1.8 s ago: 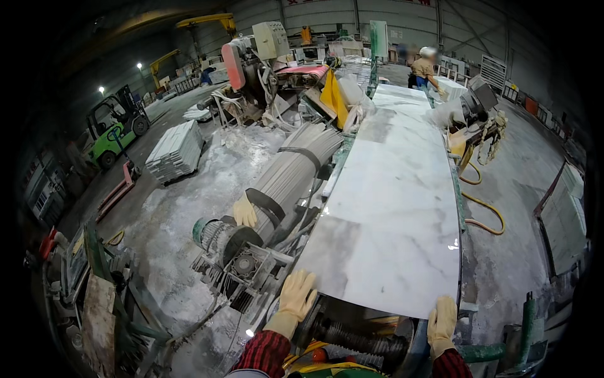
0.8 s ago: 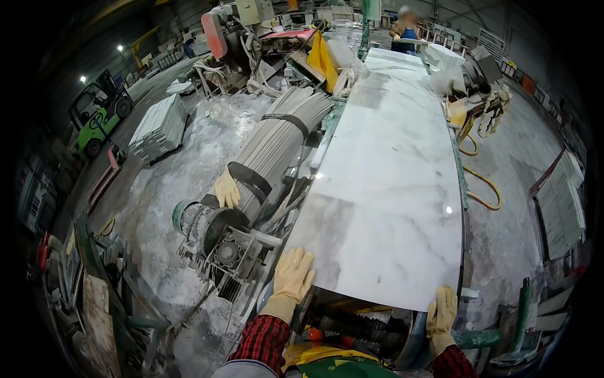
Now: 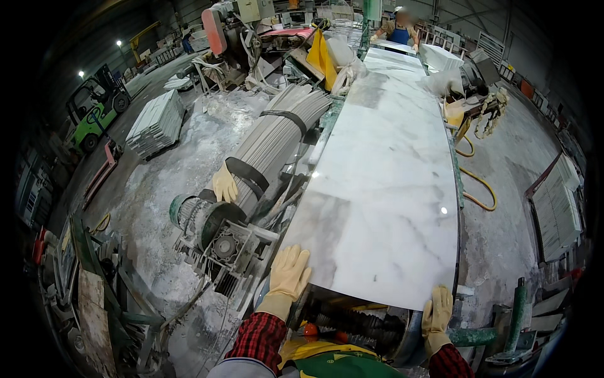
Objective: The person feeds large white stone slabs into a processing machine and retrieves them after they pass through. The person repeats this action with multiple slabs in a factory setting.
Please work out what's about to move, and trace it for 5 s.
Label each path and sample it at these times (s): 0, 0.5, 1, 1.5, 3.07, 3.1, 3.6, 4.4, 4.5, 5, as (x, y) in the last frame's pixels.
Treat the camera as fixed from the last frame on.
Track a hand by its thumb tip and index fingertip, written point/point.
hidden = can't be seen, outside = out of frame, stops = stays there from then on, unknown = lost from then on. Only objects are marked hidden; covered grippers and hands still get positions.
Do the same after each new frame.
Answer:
white marble slab: (373, 246) (373, 247) (372, 249) (372, 251) (371, 255) (372, 256) (370, 257) (370, 260) stops
left hand: (310, 270)/(307, 252) (309, 272)/(306, 254) (308, 273)/(306, 255) (308, 275)/(306, 258) (305, 281)/(303, 264) (305, 281)/(303, 264) (303, 283)/(301, 266) (301, 287)/(300, 270) stops
right hand: (431, 303)/(436, 290) (429, 305)/(435, 292) (429, 307)/(435, 293) (429, 308)/(435, 294) (428, 314)/(434, 301) (428, 314)/(434, 301) (427, 316)/(434, 303) (426, 320)/(432, 307) stops

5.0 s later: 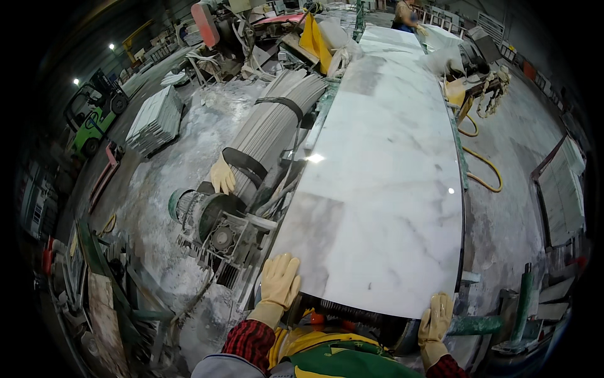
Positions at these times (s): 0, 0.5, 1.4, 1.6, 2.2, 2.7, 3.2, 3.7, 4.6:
white marble slab: (369, 249) (372, 255) (363, 263) (362, 264) (356, 319) (384, 329) (494, 347) outside (515, 374)
left hand: (299, 278)/(297, 261) (299, 278)/(297, 263) (300, 288)/(296, 272) (301, 295)/(300, 278) (335, 307)/(347, 287) (341, 299)/(329, 282) (441, 309)/(435, 299) (488, 356)/(479, 354) (500, 354)/(503, 352)
right hand: (429, 311)/(436, 297) (429, 312)/(434, 301) (377, 298)/(366, 294) (381, 290)/(375, 287) (360, 352)/(353, 346) (339, 348)/(339, 338) outside/(452, 374) outside outside

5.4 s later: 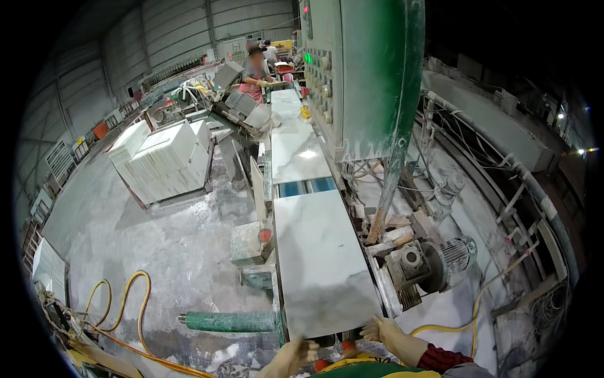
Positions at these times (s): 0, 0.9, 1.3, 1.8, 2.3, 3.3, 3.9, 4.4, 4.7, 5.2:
white marble slab: (321, 253) (312, 229) (310, 231) (314, 228) (307, 248) hidden hidden hidden hidden hidden
left hand: (300, 339)/(309, 344) (292, 301)/(302, 305) (293, 298)/(302, 303) (297, 298)/(309, 305) outside unknown
right hand: (375, 316)/(365, 329) (365, 287)/(355, 295) (365, 286)/(356, 295) (367, 271)/(359, 276) (329, 317)/(324, 331) outside unknown

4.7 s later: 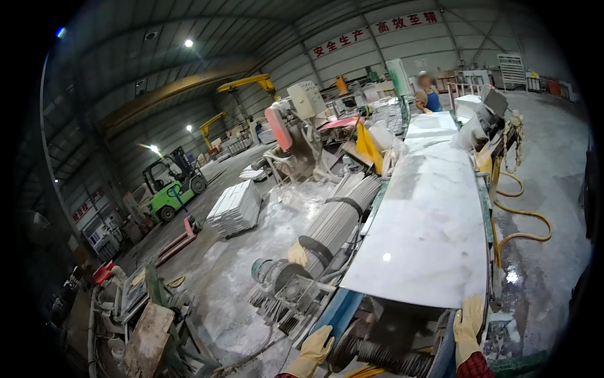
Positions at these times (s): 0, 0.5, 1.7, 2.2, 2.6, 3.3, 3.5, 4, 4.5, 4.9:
left hand: (334, 338)/(330, 327) (361, 315)/(353, 299) (368, 311)/(365, 292) (367, 312)/(365, 293) (365, 314)/(364, 294) (364, 316)/(362, 296) stops
right hand: (462, 312)/(468, 299) (471, 302)/(476, 296) (470, 309)/(478, 300) (476, 316)/(482, 303) (474, 318)/(480, 304) (473, 320)/(478, 306) stops

